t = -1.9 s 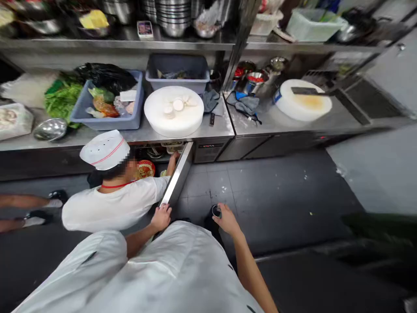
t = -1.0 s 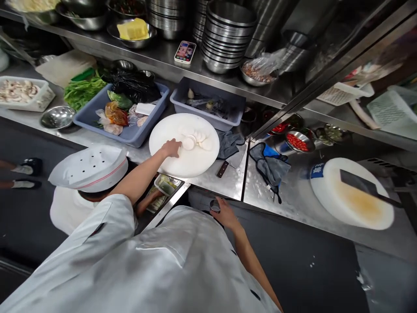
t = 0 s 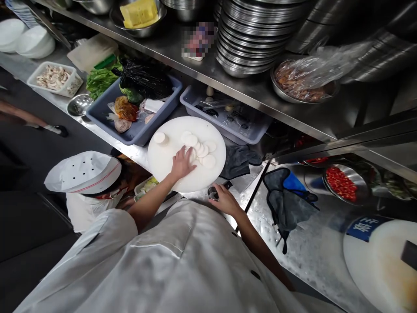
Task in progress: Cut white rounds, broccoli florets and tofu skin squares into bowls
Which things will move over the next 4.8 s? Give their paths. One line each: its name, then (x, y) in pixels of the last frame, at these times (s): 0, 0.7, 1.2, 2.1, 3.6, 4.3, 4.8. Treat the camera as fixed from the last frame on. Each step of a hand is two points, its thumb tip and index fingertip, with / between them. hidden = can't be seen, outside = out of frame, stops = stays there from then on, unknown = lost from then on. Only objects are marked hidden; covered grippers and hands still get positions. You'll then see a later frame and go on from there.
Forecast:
metal ring cutter: (213, 193) (216, 195) (215, 195) (203, 181) (181, 171) stops
stack of white radish slices: (191, 155) (191, 138) (190, 138) (186, 173) (178, 170) (181, 171) (183, 172)
left hand: (194, 164)/(190, 148) (185, 147)/(197, 137) (189, 144)/(194, 137) (188, 179)/(195, 172) (178, 163)/(183, 163) (179, 161)/(181, 160) (176, 159)/(181, 160)
right hand: (210, 199)/(210, 184) (213, 202)/(214, 187) (212, 201)/(214, 186) (200, 185)/(205, 170) (182, 176)/(181, 166) (175, 179)/(177, 162) (180, 174)/(184, 159)

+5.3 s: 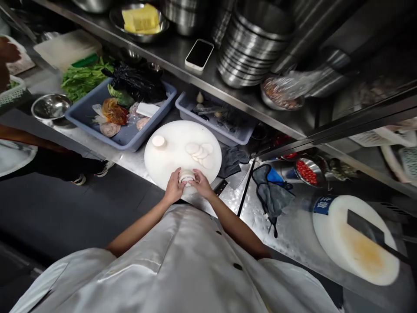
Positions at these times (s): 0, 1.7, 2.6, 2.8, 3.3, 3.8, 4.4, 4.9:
metal ring cutter: (188, 177) (180, 159) (184, 160) (181, 165) (193, 179) (193, 179) (201, 173) (181, 136)
shallow steel bowl: hidden hidden hidden hidden (268, 9) outside (183, 132) (181, 128)
stack of white radish slices: (188, 181) (178, 188) (166, 149) (187, 138) (219, 120) stops
left hand: (185, 182)/(183, 171) (174, 172)/(173, 153) (168, 147)/(168, 142) (190, 133)/(189, 129) (266, 58)/(265, 50) outside/(285, 1) (179, 146)/(181, 149) (183, 131)/(182, 129)
right hand: (188, 182)/(190, 173) (181, 168)/(185, 159) (183, 165)/(187, 154) (181, 169)/(179, 160) (189, 185)/(193, 173) (189, 184)/(192, 174) (195, 174)/(202, 166) (179, 136)/(178, 131)

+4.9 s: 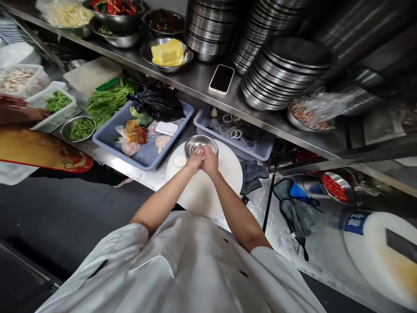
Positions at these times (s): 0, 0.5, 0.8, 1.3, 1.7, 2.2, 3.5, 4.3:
metal ring cutter: (202, 154) (201, 152) (222, 195) (226, 212) (229, 213) (224, 208) (198, 187) hidden
stack of white radish slices: hidden hidden (215, 171) (222, 174) (211, 179) (197, 187) (193, 185) hidden
left hand: (204, 149)/(202, 147) (205, 154)/(203, 147) (212, 180)/(218, 168) (218, 178)/(225, 174) (229, 185)/(237, 184) (200, 197)/(205, 187) (195, 190)/(200, 178) (195, 174)/(198, 173)
right hand: (201, 155)/(200, 149) (196, 158)/(201, 148) (215, 195)/(222, 188) (220, 215)/(226, 205) (224, 217)/(229, 207) (220, 212)/(225, 200) (197, 193)/(197, 177) (193, 192)/(197, 180)

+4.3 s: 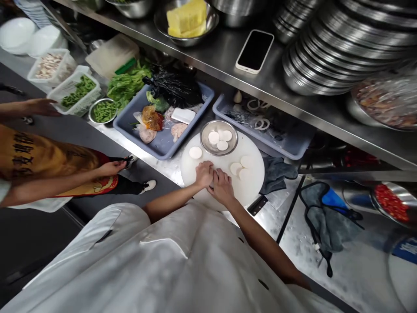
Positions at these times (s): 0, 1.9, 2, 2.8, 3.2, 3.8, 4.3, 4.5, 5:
metal ring cutter: hidden (219, 144) (220, 145) (248, 217) (247, 220) (233, 204) (226, 199) (239, 193) (243, 193)
stack of white radish slices: (244, 168) hidden hidden (244, 169) (234, 168) (230, 183) (218, 183) stops
right hand: (206, 185)/(211, 173) (214, 152)/(217, 140) (217, 155)/(220, 143) (243, 221)/(247, 209) (243, 225)/(246, 213) (237, 206)/(236, 180) (226, 207)/(221, 181) (234, 198)/(238, 184) (240, 197)/(246, 181)

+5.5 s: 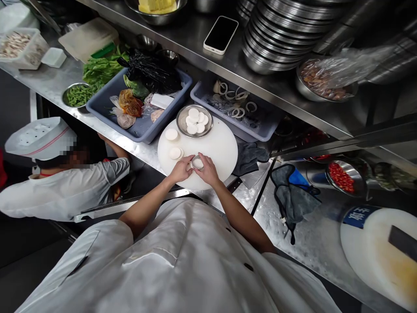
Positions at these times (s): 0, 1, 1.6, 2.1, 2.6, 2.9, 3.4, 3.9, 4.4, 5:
metal ring cutter: (197, 163) hidden (204, 169) (229, 173) (206, 185) (210, 157) (195, 141) (212, 175) (202, 167) (201, 167)
stack of white radish slices: (197, 164) hidden (200, 172) (201, 142) (252, 123) hidden hidden hidden hidden hidden
stack of white radish slices: (175, 153) (175, 153) (175, 153) (175, 153) (175, 153) (175, 153) (183, 159) (191, 164) (198, 167) (199, 169)
left hand: (192, 170)/(196, 156) (196, 157)/(197, 155) (199, 164)/(202, 164) (208, 134)/(207, 134) (232, 135)/(230, 130) (210, 152)/(209, 145) (190, 138)/(187, 131) (190, 166)/(197, 164) (197, 174)/(200, 156) (196, 175)/(200, 157)
right hand: (194, 168)/(197, 152) (195, 167)/(195, 160) (199, 165)/(202, 166) (223, 169)/(231, 169) (201, 188)/(207, 180) (208, 160)/(208, 151) (193, 147)/(195, 136) (207, 180)/(213, 167) (198, 173)/(205, 160) (195, 172)/(203, 159)

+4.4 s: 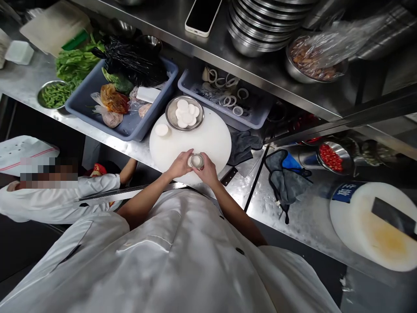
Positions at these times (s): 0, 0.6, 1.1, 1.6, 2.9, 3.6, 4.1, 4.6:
metal ring cutter: (197, 161) (196, 161) (194, 161) (192, 161) (202, 163) (234, 176) (197, 131) (184, 116)
stack of white radish slices: (193, 161) (194, 163) (193, 163) hidden (199, 163) (235, 101) hidden hidden
left hand: (193, 169)/(194, 150) (192, 169)/(194, 151) (193, 169)/(194, 151) (188, 150)/(192, 151) (206, 170)/(204, 154) (224, 115)/(220, 109) (200, 129)/(197, 125) (185, 115)/(181, 109)
right hand: (194, 167)/(200, 153) (190, 167)/(197, 153) (191, 167)/(195, 151) (191, 166)/(192, 154) (202, 152)/(201, 157) (233, 169)/(238, 168) (198, 134)/(197, 126) (182, 122)/(182, 116)

